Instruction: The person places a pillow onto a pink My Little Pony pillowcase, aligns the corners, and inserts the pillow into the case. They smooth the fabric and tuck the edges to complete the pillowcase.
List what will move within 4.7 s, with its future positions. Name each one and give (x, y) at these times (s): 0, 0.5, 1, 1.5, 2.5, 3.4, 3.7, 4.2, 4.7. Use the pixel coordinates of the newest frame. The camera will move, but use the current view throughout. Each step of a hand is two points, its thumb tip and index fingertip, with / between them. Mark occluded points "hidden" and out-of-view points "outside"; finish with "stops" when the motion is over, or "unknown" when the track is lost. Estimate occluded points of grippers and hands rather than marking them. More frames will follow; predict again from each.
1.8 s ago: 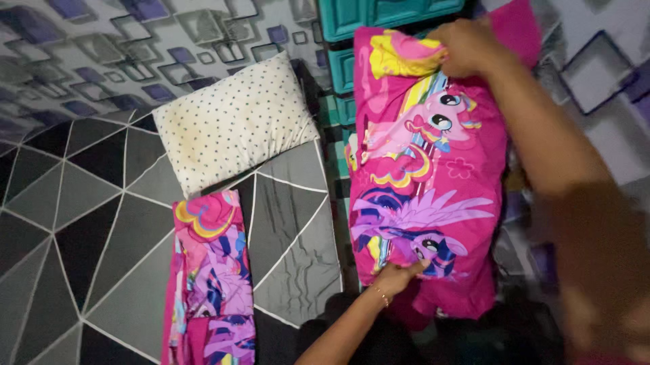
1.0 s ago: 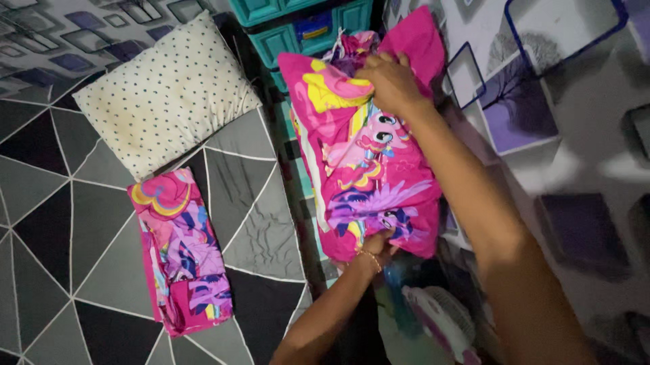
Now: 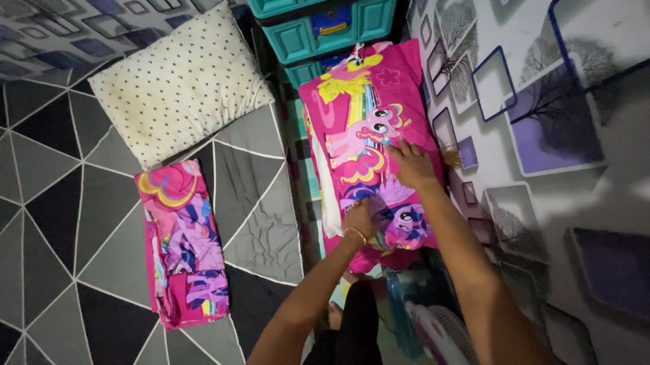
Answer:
pink pony pillowcase: (207, 294) (207, 294) (207, 294) (207, 294) (207, 294) (228, 323) (220, 319) (198, 338) (211, 334)
left hand: (381, 219)/(368, 198) (362, 217)/(345, 187) (311, 258)/(282, 243) (262, 348)/(225, 351) (240, 335)/(215, 350) (241, 315)/(227, 330) (208, 317)/(212, 324) (191, 362)/(190, 332) outside/(191, 340)
right hand: (396, 178)/(388, 146) (384, 196)/(382, 163) (333, 228)/(321, 199) (268, 278)/(246, 257) (219, 285)/(199, 281) (231, 307)/(226, 294) (216, 319)/(217, 316) (211, 331)/(195, 332) (206, 299)/(202, 294)

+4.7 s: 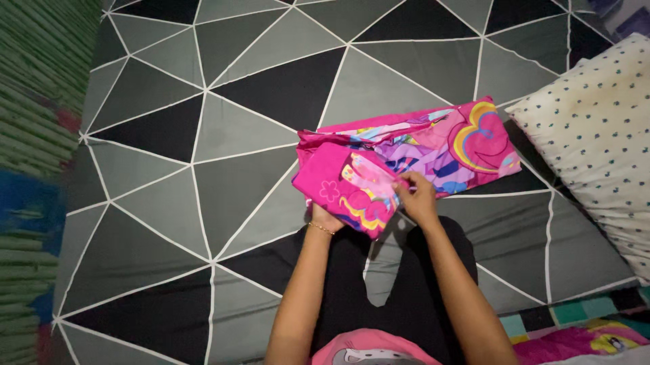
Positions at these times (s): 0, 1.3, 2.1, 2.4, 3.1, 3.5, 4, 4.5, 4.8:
pink pony pillowcase: (350, 188) (346, 234) (353, 185) (355, 186) (361, 191) (367, 193) (360, 184) (381, 169) (393, 153)
left hand: (321, 177)/(348, 170) (345, 196)/(347, 200) (275, 171)/(277, 174) (276, 187)/(268, 184) (304, 186)/(302, 180) (331, 186)/(323, 168) (280, 169)/(291, 162) (249, 142)/(258, 131) (242, 100)/(240, 98)
right hand: (394, 184)/(398, 177) (351, 188)/(354, 190) (431, 151)/(430, 151) (423, 169)/(432, 161) (378, 190)/(377, 183) (336, 203)/(342, 186) (422, 141)/(426, 147) (524, 112)/(526, 109) (568, 93)/(572, 96)

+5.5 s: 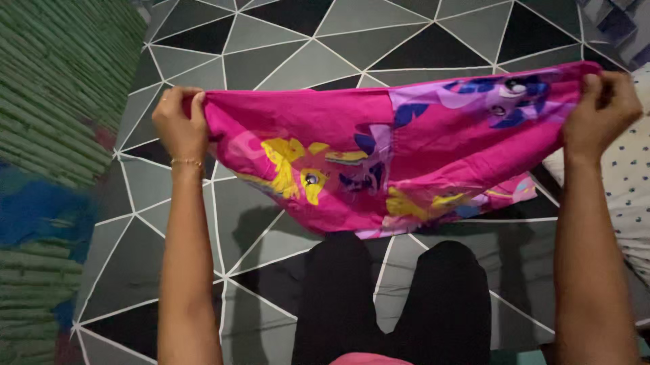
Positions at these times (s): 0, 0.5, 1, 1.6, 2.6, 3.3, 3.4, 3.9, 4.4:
pink pony pillowcase: (386, 152) (368, 195) (357, 222) (353, 202) stops
white dotted pillow: (622, 188) (622, 188) (622, 188) (622, 188) (622, 188) (622, 188) outside outside outside
left hand: (199, 95)/(196, 95) (241, 127)/(237, 126) (270, 174)/(242, 155) (336, 215)/(333, 208) (430, 225)/(413, 195) (532, 221)/(527, 198) (520, 222)/(517, 202) (530, 193)/(506, 171) (465, 174)/(469, 170)
right hand: (589, 92)/(590, 95) (496, 126)/(502, 128) (457, 165)/(458, 161) (442, 200)/(440, 191) (509, 209)/(521, 199) (597, 203)/(580, 202) (598, 200)/(576, 202) (640, 206)/(635, 196) (629, 228)/(623, 204)

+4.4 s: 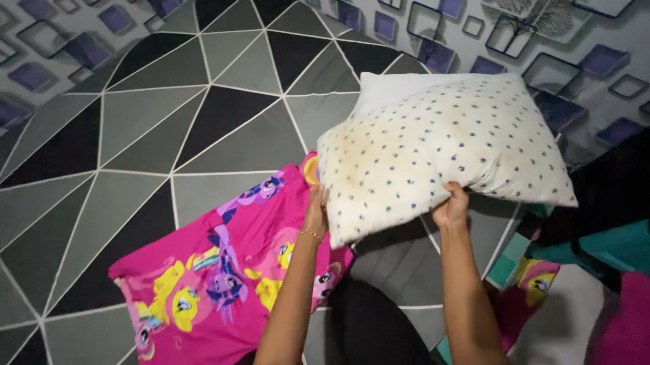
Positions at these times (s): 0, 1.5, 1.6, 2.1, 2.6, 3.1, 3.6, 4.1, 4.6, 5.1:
pink pony pillowcase: (229, 274) (229, 274) (229, 274) (229, 274) (229, 274) (219, 240) (215, 246) (218, 255) stops
white dotted pillow: (442, 157) (302, 252) (303, 250) (323, 251) (338, 246) (357, 248) (370, 250) (370, 250) (372, 249) (362, 246)
left hand: (319, 186)/(327, 179) (245, 270)/(243, 277) (244, 258)/(246, 264) (281, 265)/(280, 256) (297, 272)/(303, 269) (292, 247)/(283, 234) (287, 253)/(285, 244) (247, 261)/(244, 261) (247, 264)/(240, 251) (247, 259)/(234, 242)
right hand: (446, 186)/(438, 167) (357, 210)/(369, 203) (354, 199)/(372, 193) (366, 192)/(387, 184) (361, 180)/(365, 158) (359, 188)/(362, 175) (279, 235)/(282, 229) (286, 228)/(291, 223) (292, 213)/(302, 182) (301, 190)/(300, 181)

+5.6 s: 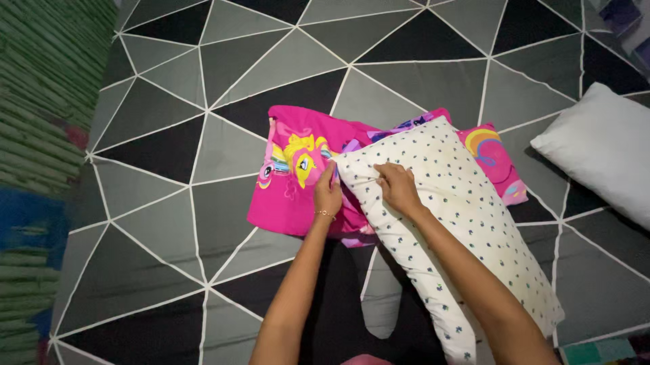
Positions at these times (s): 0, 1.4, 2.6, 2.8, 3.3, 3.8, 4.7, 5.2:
pink pony pillowcase: (310, 172) (299, 181) (329, 183) (330, 184) (324, 190) (312, 181) (301, 211) (305, 201)
white dotted pillow: (452, 233) (437, 257) (452, 275) (449, 274) (453, 269) (448, 242) (452, 256) (448, 252)
left hand: (336, 179)/(332, 161) (331, 193)/(334, 186) (388, 165)/(382, 162) (395, 174)/(390, 173) (372, 216)/(370, 200) (332, 221)/(328, 220) (348, 218)/(348, 216) (354, 239)/(353, 251)
right hand: (380, 181)/(376, 168) (395, 166)/(405, 148) (391, 196)/(381, 181) (393, 190)/(390, 179) (397, 178)/(400, 161) (356, 238)/(353, 208) (356, 217)/(358, 215) (424, 173)/(432, 158)

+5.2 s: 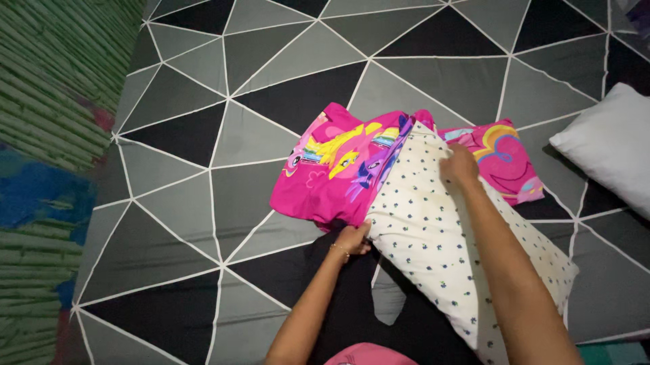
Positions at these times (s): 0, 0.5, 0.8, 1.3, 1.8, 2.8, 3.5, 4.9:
pink pony pillowcase: (340, 162) (341, 147) (334, 122) (337, 111) (339, 113) (334, 124) (345, 114) (355, 111)
white dotted pillow: (462, 238) (447, 238) (398, 236) (343, 235) (346, 230) (338, 220) (343, 223) (355, 213)
left hand: (369, 221)/(367, 235) (359, 191)/(350, 183) (322, 151)/(316, 146) (291, 143)/(285, 140) (293, 141)/(293, 135) (376, 147)/(375, 148) (384, 148)/(386, 130) (405, 137)/(407, 128)
right hand: (442, 161)/(450, 147) (450, 175)/(461, 171) (433, 173)/(447, 176) (396, 186)/(408, 188) (418, 147)/(416, 147) (402, 134)/(401, 133) (405, 145)/(407, 141) (379, 154)/(382, 144)

